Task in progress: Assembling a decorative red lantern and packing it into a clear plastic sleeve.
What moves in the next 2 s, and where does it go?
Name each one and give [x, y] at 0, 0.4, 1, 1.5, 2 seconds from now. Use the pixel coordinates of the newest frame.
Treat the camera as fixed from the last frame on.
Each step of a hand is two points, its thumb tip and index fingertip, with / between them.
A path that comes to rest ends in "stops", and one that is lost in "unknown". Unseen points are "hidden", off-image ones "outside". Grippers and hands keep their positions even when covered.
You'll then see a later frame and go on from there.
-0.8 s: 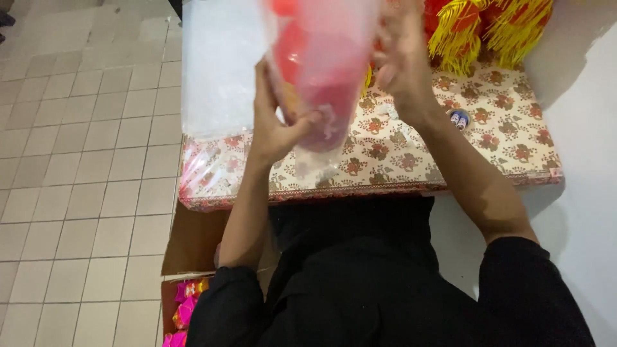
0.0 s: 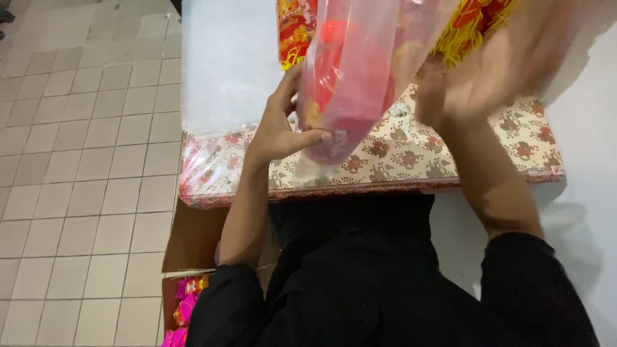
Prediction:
red lantern in clear plastic sleeve: [349, 89] [351, 108] [345, 114] [340, 119] [327, 117]
left hand: [333, 134]/[317, 59] [331, 152]/[329, 83] [323, 162]/[316, 95] [322, 166]/[285, 73] [316, 163]/[272, 84]

